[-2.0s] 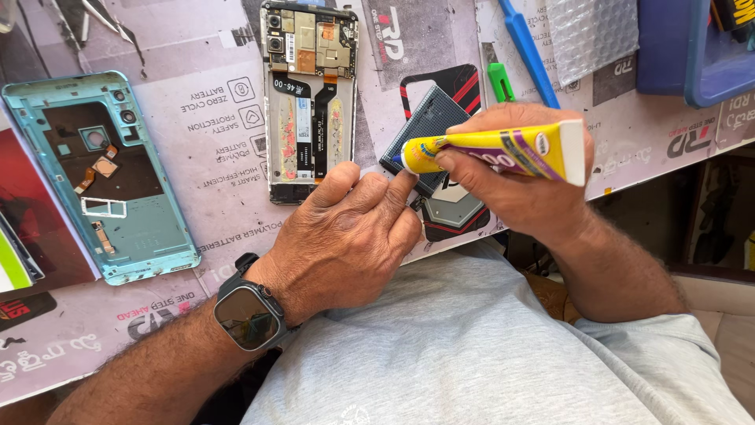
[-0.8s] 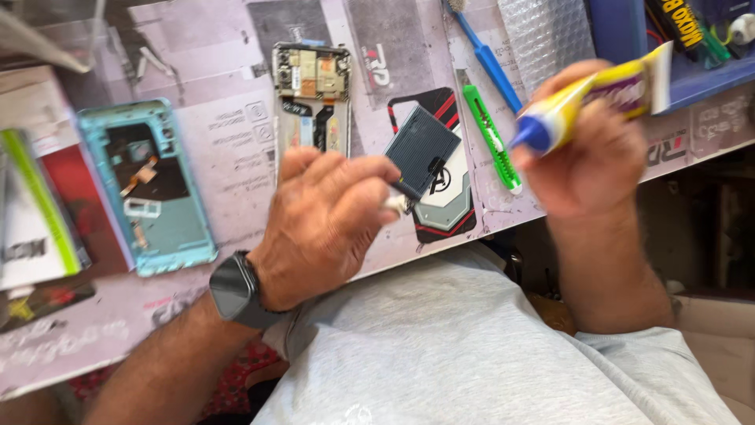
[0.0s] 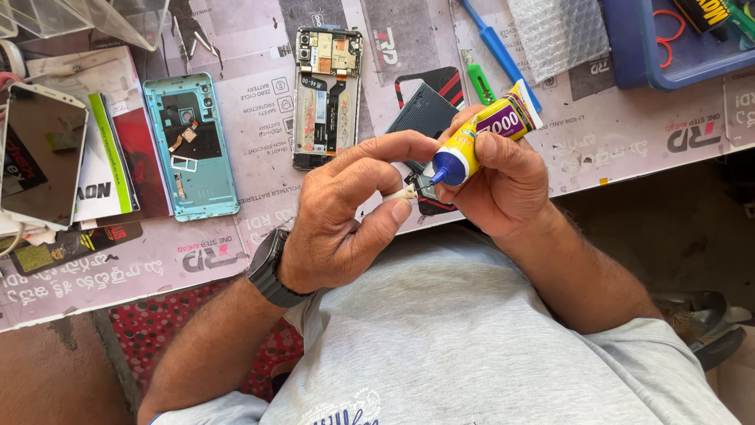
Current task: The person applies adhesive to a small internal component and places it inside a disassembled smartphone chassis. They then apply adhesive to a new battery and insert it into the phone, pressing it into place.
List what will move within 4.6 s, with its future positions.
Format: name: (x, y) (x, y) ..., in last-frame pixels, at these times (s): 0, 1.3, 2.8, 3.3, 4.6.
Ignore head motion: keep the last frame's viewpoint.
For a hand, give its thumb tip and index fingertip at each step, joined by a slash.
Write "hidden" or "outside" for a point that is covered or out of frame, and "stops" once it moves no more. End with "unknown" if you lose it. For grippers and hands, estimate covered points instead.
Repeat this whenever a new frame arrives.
yellow and purple glue tube: (488, 132) (487, 128) (481, 128) (481, 127) (511, 118)
left hand: (404, 203)/(393, 206) (407, 202)/(394, 201) (405, 193)/(393, 196) (404, 191)/(393, 194) (431, 148)/(427, 149)
right hand: (493, 139)/(461, 129) (489, 135)/(461, 126) (483, 133)/(456, 123) (482, 133)/(456, 121) (479, 130)/(484, 105)

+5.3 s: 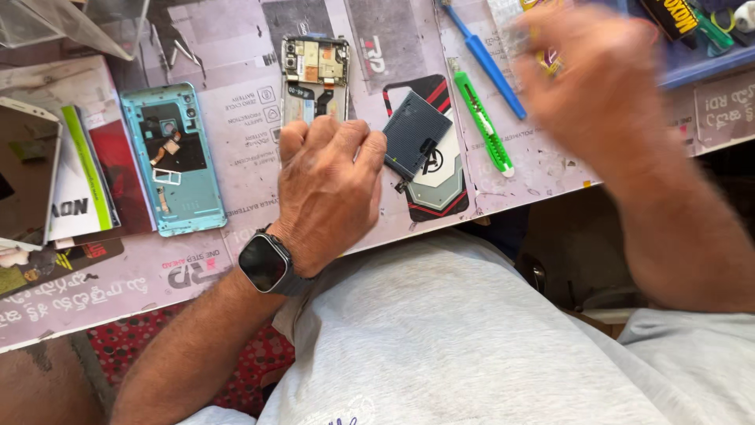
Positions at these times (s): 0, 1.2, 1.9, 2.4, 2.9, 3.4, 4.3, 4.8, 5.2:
black phone battery: (413, 135) (361, 121) (372, 169) (380, 118) (285, 121) (287, 121) (261, 130) (240, 136) (240, 136)
open smartphone chassis: (315, 102) (315, 102) (315, 102) (315, 102) (315, 102) (294, 111) (250, 119) stops
left hand: (381, 169)/(380, 137) (338, 134)/(337, 147) (353, 179)/(347, 179) (262, 129)/(242, 95) (256, 158)/(233, 118) (283, 180)/(249, 126) (275, 119)/(274, 68) (240, 65)/(278, 106) (292, 185)/(238, 109)
right hand: (516, 57)/(525, 38) (386, 170)/(371, 171) (401, 201)/(370, 140) (399, 123)/(399, 114) (302, 122)/(306, 113) (299, 126)/(310, 104) (348, 136)/(278, 106) (310, 125)/(306, 124) (306, 27)/outside

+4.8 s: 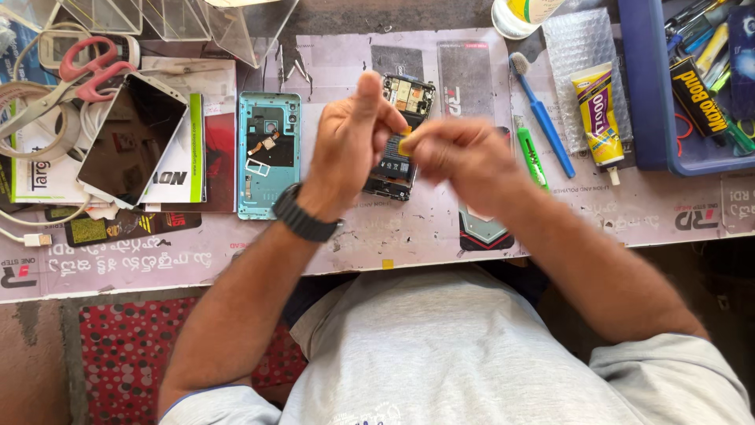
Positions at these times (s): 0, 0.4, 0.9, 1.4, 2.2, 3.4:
black phone battery: (395, 153) (395, 153) (395, 153) (388, 144) (415, 122) (401, 140)
open smartphone chassis: (398, 138) (398, 138) (398, 138) (393, 130) (410, 106) (400, 123)
left hand: (386, 88)/(396, 127) (375, 196)/(359, 122) (375, 196)/(353, 122) (382, 181)/(356, 92) (394, 126)/(395, 102) (393, 158)/(394, 129)
right hand: (420, 147)/(407, 146) (423, 71)/(417, 29) (420, 72)/(402, 37) (421, 108)/(415, 60) (439, 159)/(418, 128) (423, 156)/(412, 153)

